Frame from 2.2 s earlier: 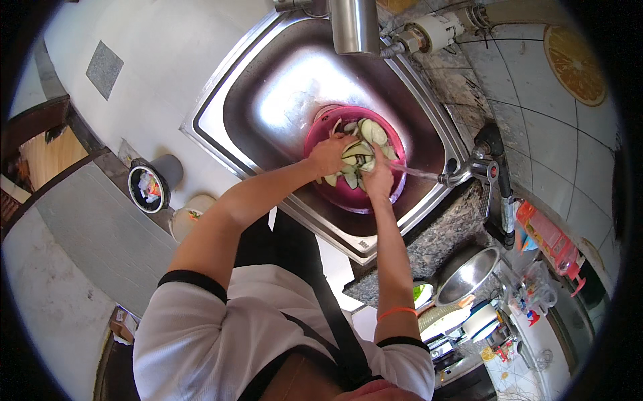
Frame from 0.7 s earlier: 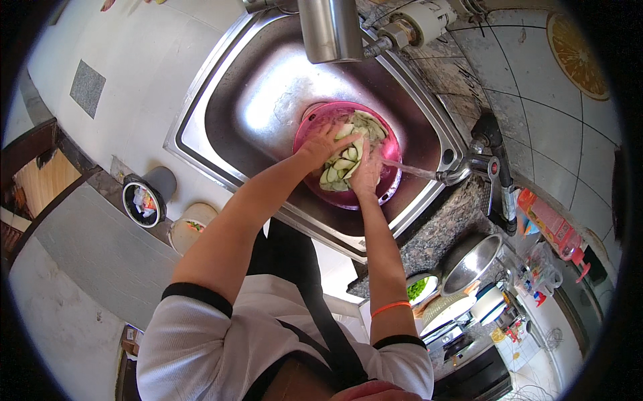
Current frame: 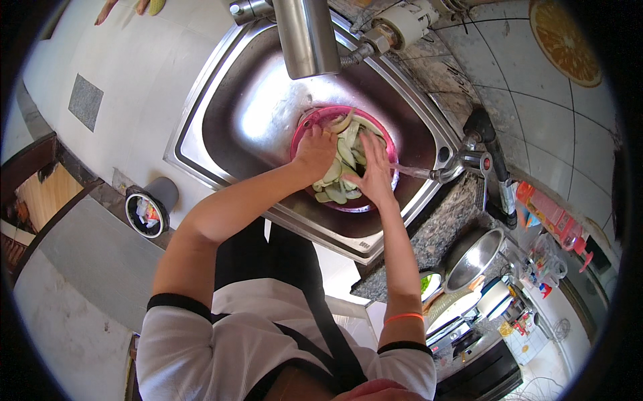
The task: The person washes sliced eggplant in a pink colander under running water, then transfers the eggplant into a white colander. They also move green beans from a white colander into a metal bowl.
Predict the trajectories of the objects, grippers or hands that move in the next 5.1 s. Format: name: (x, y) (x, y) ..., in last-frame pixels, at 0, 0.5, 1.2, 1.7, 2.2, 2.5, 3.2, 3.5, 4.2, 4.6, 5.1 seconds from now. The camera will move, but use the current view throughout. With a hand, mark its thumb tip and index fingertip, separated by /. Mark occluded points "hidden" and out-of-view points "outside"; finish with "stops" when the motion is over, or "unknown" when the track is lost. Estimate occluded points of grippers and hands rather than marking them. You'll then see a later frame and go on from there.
sliced eggplant: (345, 158) (335, 170) (341, 166) (343, 158) (342, 162) (341, 163) (336, 166) (338, 168) (342, 164) (339, 165) (336, 166)
left hand: (328, 161)/(335, 130) (323, 183)/(343, 146) (332, 162)/(353, 147) (326, 158)/(347, 141) (327, 175)/(350, 137) (326, 177)/(352, 130) (329, 150)/(346, 134) (324, 162)/(349, 140) (335, 181)/(354, 143) (352, 165)/(363, 120) (334, 171)/(345, 125)
right hand: (348, 174)/(365, 137) (337, 184)/(354, 149) (360, 182)/(365, 155) (349, 177)/(355, 147) (349, 180)/(355, 151) (345, 157)/(363, 131) (348, 173)/(358, 152) (343, 182)/(357, 151) (466, 193)/(454, 180) (483, 206)/(485, 169) (340, 148)/(348, 125)

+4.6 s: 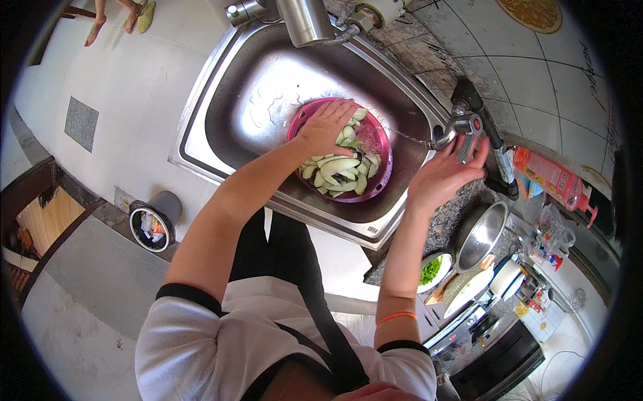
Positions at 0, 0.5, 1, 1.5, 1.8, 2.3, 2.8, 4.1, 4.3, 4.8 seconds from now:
left hand: (351, 154)/(357, 110) (335, 162)/(340, 118) (318, 186)/(340, 143) (319, 171)/(345, 133) (324, 144)/(346, 128) (312, 179)/(349, 138) (320, 142)/(336, 131) (323, 149)/(340, 133) (322, 152)/(335, 122) (305, 135)/(312, 120)
right hand: (481, 169)/(478, 138) (338, 140)/(344, 117) (335, 179)/(346, 152) (335, 177)/(342, 138) (357, 164)/(357, 137) (334, 200)/(349, 151) (349, 164)/(351, 147) (350, 172)/(351, 139) (362, 180)/(358, 145) (319, 164)/(327, 126)

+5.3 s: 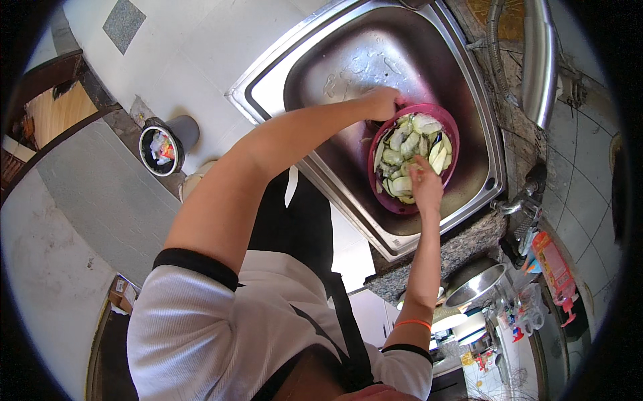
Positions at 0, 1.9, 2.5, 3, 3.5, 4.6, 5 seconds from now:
left hand: (390, 113)/(397, 108) (388, 99)/(400, 106) (386, 122)/(391, 116) (373, 158)/(429, 148) (380, 147)/(434, 138) (393, 139)/(421, 145) (383, 149)/(406, 137)
right hand: (409, 168)/(421, 152) (395, 188)/(412, 175) (391, 144)/(420, 130) (385, 195)/(425, 164) (394, 167)/(439, 142) (397, 177)/(422, 153) (422, 165)/(434, 152)

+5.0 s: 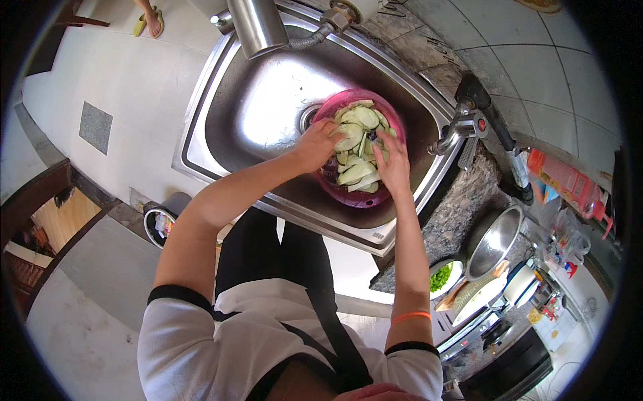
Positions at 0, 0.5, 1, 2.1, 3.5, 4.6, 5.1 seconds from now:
pink plastic basin: (357, 148) (354, 149) (347, 138) (308, 121) (309, 120) (317, 128) (323, 138)
sliced eggplant: (359, 145) (346, 146) (342, 137) (310, 120) (307, 118) (317, 131) (323, 138)
left hand: (330, 155)/(345, 134) (309, 141)/(299, 132) (304, 148)/(305, 138) (267, 144)/(277, 130) (261, 148)/(269, 140) (272, 164)/(282, 151) (270, 171)/(279, 150)
right hand: (374, 152)/(379, 135) (370, 148)/(386, 131) (372, 144)/(389, 130) (391, 132)/(375, 115) (316, 109)/(348, 88) (371, 126)/(382, 112) (372, 133)/(374, 119)

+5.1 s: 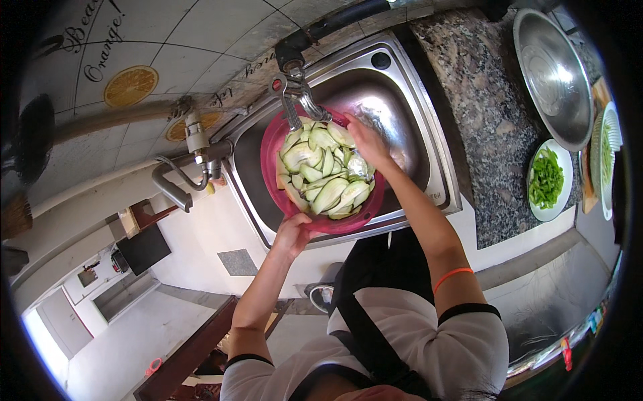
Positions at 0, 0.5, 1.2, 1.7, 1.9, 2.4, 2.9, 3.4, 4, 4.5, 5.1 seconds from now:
pink plastic basin: (323, 169) (309, 173) (309, 175) (307, 175) (305, 177) (300, 186) (301, 186) (315, 176) (315, 191) (298, 180) (312, 181)
sliced eggplant: (325, 168) (306, 175) (302, 176) (300, 178) (299, 179) (293, 189) (295, 188) (317, 178) (320, 185) (307, 177) (318, 180)
left hand: (309, 219)/(309, 200) (295, 225)/(295, 206) (301, 212)/(302, 198) (302, 212)/(302, 196) (302, 214)/(302, 196) (296, 223)/(296, 207) (294, 226)/(295, 211) (309, 224)/(318, 205) (319, 241)/(331, 219) (317, 235)/(327, 210) (325, 230)/(335, 209)
right hand: (350, 128)/(350, 114) (305, 167)/(311, 128) (299, 168)/(310, 135) (296, 170)/(307, 137) (294, 172)/(304, 138) unknown

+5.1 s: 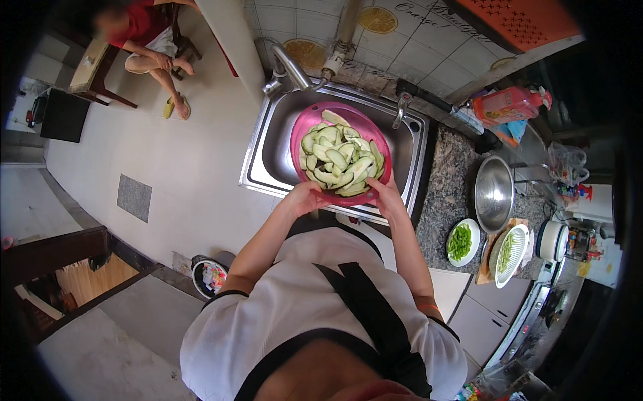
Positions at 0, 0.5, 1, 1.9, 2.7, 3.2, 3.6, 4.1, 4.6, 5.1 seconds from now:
pink plastic basin: (341, 153) (341, 158) (326, 152) (301, 149) (309, 146) stops
sliced eggplant: (341, 156) (340, 163) (326, 155) (301, 149) (308, 147) stops
stainless steel bowl: (493, 193) (493, 193) (493, 193) (493, 193) (493, 193) (486, 186) (487, 185) (391, 190) (366, 173) (390, 185)
left hand: (321, 190)/(331, 183) (306, 176)/(306, 167) (300, 175)/(304, 173) (283, 157)/(287, 154) (296, 180)/(296, 174) (336, 213)/(335, 204) (337, 214)/(338, 204) (360, 188)/(347, 166) (362, 142)/(336, 129) (348, 205)/(350, 203)
right hand: (369, 183)/(379, 161) (365, 189)/(377, 164) (376, 177)/(381, 171) (375, 192)/(373, 189) (477, 235)/(475, 234) (481, 215)/(480, 217) (503, 221)/(505, 220) (431, 210)/(435, 210) (398, 191)/(396, 192) (445, 217)/(437, 214)

